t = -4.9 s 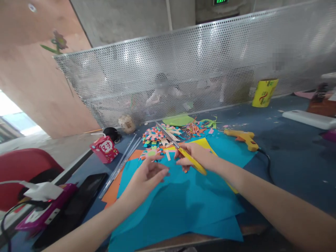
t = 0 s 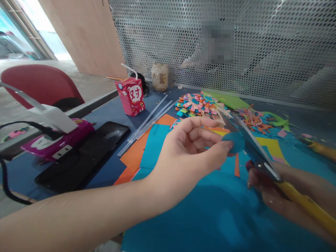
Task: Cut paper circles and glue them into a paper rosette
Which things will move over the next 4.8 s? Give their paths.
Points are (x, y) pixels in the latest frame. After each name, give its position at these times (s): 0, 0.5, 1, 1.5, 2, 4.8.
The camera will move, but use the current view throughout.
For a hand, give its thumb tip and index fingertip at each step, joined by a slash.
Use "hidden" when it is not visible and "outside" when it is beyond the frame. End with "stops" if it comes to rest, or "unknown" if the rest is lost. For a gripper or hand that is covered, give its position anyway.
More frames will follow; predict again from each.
small blue paper circle: (234, 143) (230, 142) (228, 139) (224, 138) (223, 137) (227, 133)
left hand: (233, 141)/(218, 127) (232, 140)/(213, 121) (230, 137)/(211, 121) (226, 134)/(208, 119) (226, 133)/(207, 118) (231, 136)/(210, 121)

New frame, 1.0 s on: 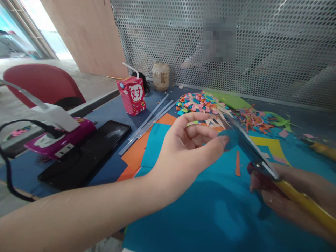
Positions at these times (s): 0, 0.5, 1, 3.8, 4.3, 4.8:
small blue paper circle: (228, 139) (225, 137) (223, 136) (228, 133) stops
right hand: (247, 186)/(253, 190) (247, 186)/(256, 194) (249, 186)/(253, 192) (254, 184)/(253, 194) (250, 181)/(255, 194) (251, 184)/(261, 198)

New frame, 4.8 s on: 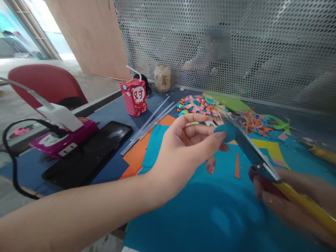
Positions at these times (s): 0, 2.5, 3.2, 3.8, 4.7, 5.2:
left hand: (227, 133)/(210, 121) (228, 135)/(210, 124) (223, 129)/(208, 121) (223, 130)/(207, 121) (225, 131)/(209, 122) (221, 125)/(204, 118)

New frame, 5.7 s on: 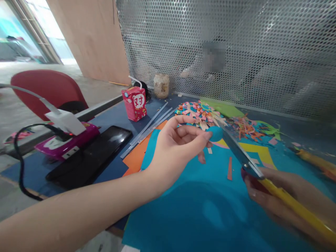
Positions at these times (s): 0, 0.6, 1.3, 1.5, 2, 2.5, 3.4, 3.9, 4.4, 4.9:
scissors with yellow and red handles: (256, 173) (256, 173) (256, 174) (257, 174) (258, 173) (259, 172) (258, 173) (261, 162) (263, 152) (248, 166)
small blue paper circle: (215, 134) (214, 133) (214, 135) (215, 136) (215, 136) (214, 132) (214, 134) (216, 133) (215, 136) (228, 167)
left hand: (212, 133)/(196, 124) (210, 131)/(196, 124) (213, 133)/(198, 123) (213, 134)/(197, 123) (211, 131)/(197, 123) (214, 133)/(200, 122) (213, 135)/(199, 124) (216, 137)/(211, 130) (217, 134)/(213, 138) (229, 169)/(224, 158)

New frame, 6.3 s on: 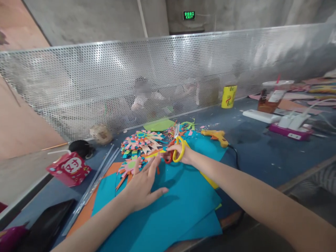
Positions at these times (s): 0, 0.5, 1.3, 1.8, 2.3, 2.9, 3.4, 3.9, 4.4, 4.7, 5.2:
scissors with yellow and red handles: (176, 143) (177, 144) (175, 146) (175, 147) (176, 147) (162, 157) (173, 150) (175, 153) (178, 153) stops
small blue paper circle: (165, 148) (165, 150) (164, 153) (163, 154) (163, 154) (151, 178) (138, 169) (124, 165) (127, 170) (129, 173) (132, 179)
paper rosette with orange tails: (130, 166) (130, 166) (130, 166) (130, 166) (130, 166) (130, 166) (130, 166) (130, 166) (133, 166) (137, 168) (142, 186)
large blue paper sheet: (158, 204) (156, 205) (158, 207) (156, 213) (159, 204) (164, 210) stops
left hand: (169, 192)/(163, 156) outside/(228, 227) outside/(183, 208) outside/(201, 244) outside/(165, 206) (151, 175)/(146, 170) (138, 169)/(137, 168) (126, 162)/(127, 163) (129, 163)/(129, 159) (133, 166)/(130, 162) (137, 182)/(135, 180)
right hand: (165, 141)/(161, 144) (165, 141)/(161, 143) (163, 143)/(160, 145) (163, 144)/(160, 146) (161, 145)/(160, 148) (153, 180)/(156, 173) (174, 157)/(178, 155) (176, 154)/(180, 149) (145, 165)/(146, 161) (138, 162)/(140, 155) (147, 170)/(138, 173)

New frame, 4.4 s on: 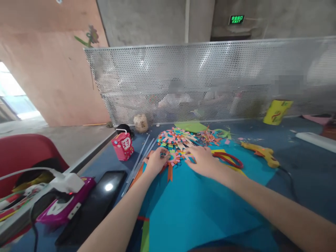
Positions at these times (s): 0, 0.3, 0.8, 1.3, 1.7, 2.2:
small blue paper circle: (169, 158) (171, 162) (174, 168) (191, 188) stops
paper rosette with orange tails: (172, 157) (174, 160) (182, 177) (190, 189) stops
left hand: (169, 152)/(167, 149) (172, 156)/(168, 152) (179, 172)/(175, 169) (189, 182)/(185, 173) stops
right hand: (186, 159)/(185, 155) (176, 154)/(178, 149) (187, 164)/(178, 164) (197, 167)/(189, 171) (204, 159)/(197, 158) (226, 161)/(227, 158)

